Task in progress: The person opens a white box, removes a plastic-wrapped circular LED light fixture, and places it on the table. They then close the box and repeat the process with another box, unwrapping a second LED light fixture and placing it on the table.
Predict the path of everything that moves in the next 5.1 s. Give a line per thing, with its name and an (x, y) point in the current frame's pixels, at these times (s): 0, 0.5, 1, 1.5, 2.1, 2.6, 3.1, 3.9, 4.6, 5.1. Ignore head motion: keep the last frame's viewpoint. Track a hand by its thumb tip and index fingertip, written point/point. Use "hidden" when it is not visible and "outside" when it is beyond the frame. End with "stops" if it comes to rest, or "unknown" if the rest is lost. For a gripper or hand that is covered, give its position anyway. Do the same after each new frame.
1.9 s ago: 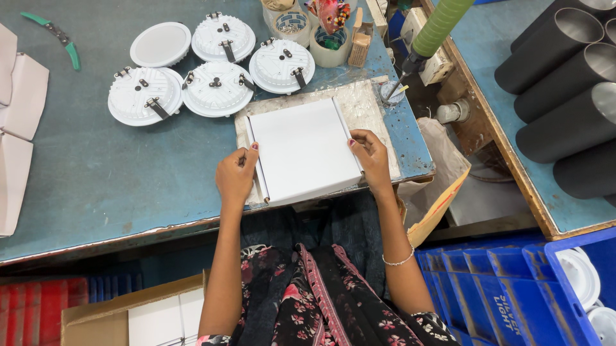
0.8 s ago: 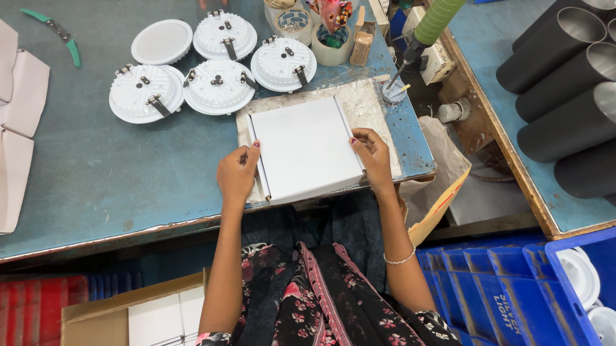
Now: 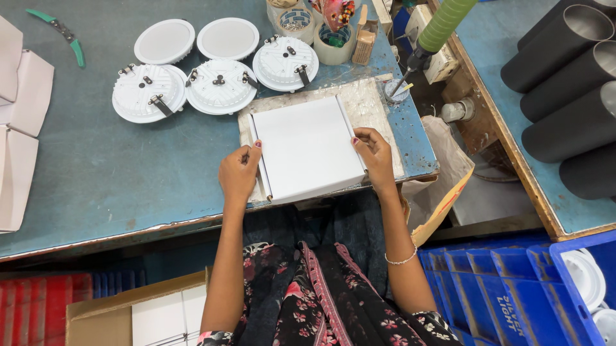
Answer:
left hand: (259, 143)/(257, 164) (259, 144)/(256, 164) (259, 145)/(249, 138) (258, 145)/(248, 135) (257, 146)/(248, 136) (257, 146)/(248, 136) (255, 152)/(249, 131) stops

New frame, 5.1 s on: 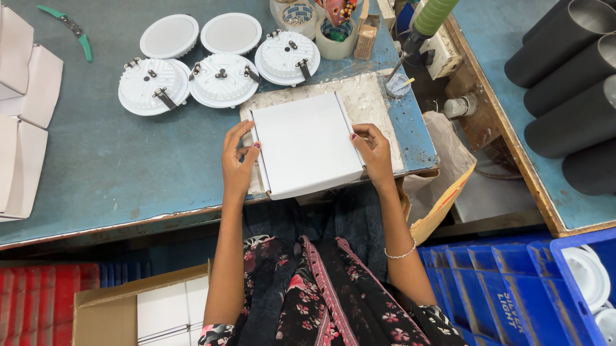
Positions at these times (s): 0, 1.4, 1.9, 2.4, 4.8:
left hand: (258, 144)/(254, 124) (289, 204)/(291, 177) (281, 203)/(288, 174) (284, 208)/(290, 174) (241, 99)/(242, 85)
right hand: (354, 136)/(352, 130) (352, 139)/(350, 133) (352, 140)/(350, 132) (352, 140)/(350, 133) (426, 145)/(419, 129)

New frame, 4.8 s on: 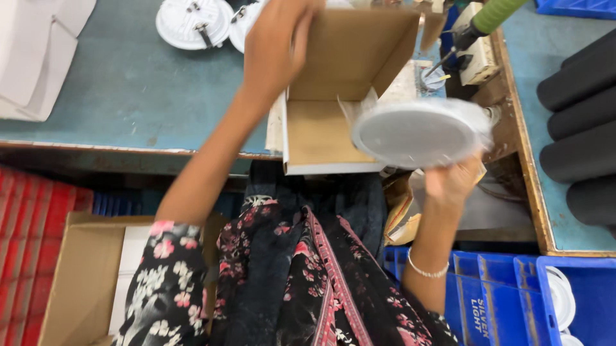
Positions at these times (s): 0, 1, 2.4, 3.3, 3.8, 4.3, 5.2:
round white LED light fixture: (420, 133) (328, 257) (329, 256) (339, 251) (350, 241) (364, 208) (327, 205)
clear plastic bag: (425, 131) (330, 249) (331, 250) (346, 234) (355, 227) (387, 202) (327, 202)
left hand: (301, 42)/(309, 26) (338, 238)/(334, 227) (340, 223)/(329, 235) (337, 220)/(340, 223) (328, 200)/(337, 210) (341, 217)/(349, 196) (297, 206)/(309, 179)
right hand: (465, 138)/(461, 121) (342, 231)/(342, 232) (335, 241)/(336, 232) (355, 217)/(356, 217) (368, 223)/(364, 219) (438, 194)/(455, 185) (384, 200)/(378, 185)

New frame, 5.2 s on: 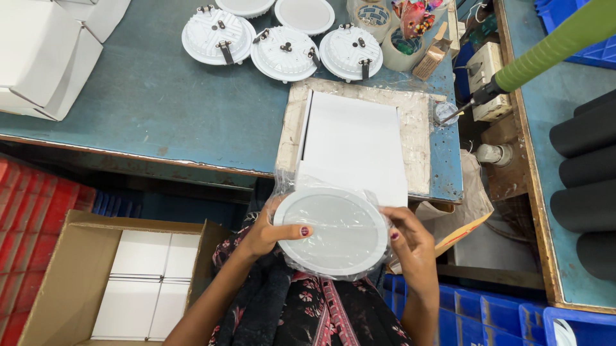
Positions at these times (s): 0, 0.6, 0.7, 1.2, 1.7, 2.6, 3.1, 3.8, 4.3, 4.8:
round white LED light fixture: (332, 232) (330, 232) (326, 215) (325, 217) (321, 204) (310, 196) (330, 224) (322, 192) (331, 207) (331, 201)
clear plastic bag: (332, 229) (335, 227) (341, 212) (334, 213) (338, 201) (329, 192) (339, 219) (331, 190) (349, 206) (342, 204)
left hand: (303, 231)/(315, 203) (303, 231)/(315, 205) (300, 217)/(309, 194) (298, 216)/(307, 191) (293, 206)/(297, 176) (291, 199)/(296, 180) (302, 223)/(312, 198) (301, 199)/(305, 177) (307, 208)/(312, 187) (311, 203)/(316, 183)
right hand: (390, 231)/(384, 215) (400, 229)/(396, 225) (422, 223)/(422, 221) (399, 213)/(393, 206) (402, 212)/(397, 198) (433, 209)/(414, 203) (410, 216)/(406, 208) (455, 227)/(451, 224) (408, 222)/(408, 211) (396, 240)/(384, 233)

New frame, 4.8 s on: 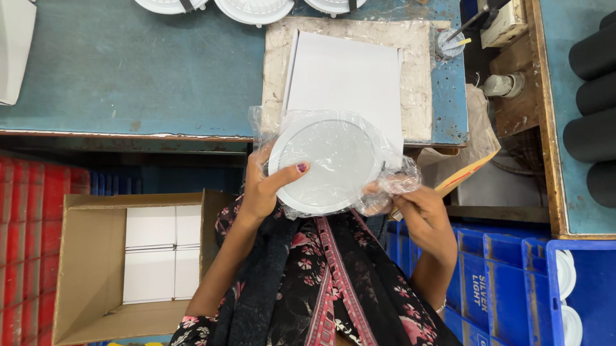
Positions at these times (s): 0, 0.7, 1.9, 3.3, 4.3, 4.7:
round white LED light fixture: (324, 163) (366, 176) (378, 154) (372, 160) (392, 135) (392, 137)
clear plastic bag: (337, 165) (331, 166) (340, 231) (334, 232) (340, 231) (339, 233)
left hand: (300, 168)/(305, 144) (266, 144)/(292, 123) (327, 161)/(343, 176) (321, 166)/(336, 187) (339, 169)/(355, 150) (339, 165)/(354, 148)
right hand: (399, 198)/(385, 191) (405, 182)/(398, 166) (435, 161)/(402, 148) (430, 164)/(400, 147) (421, 173)/(401, 152) (415, 175)/(394, 156)

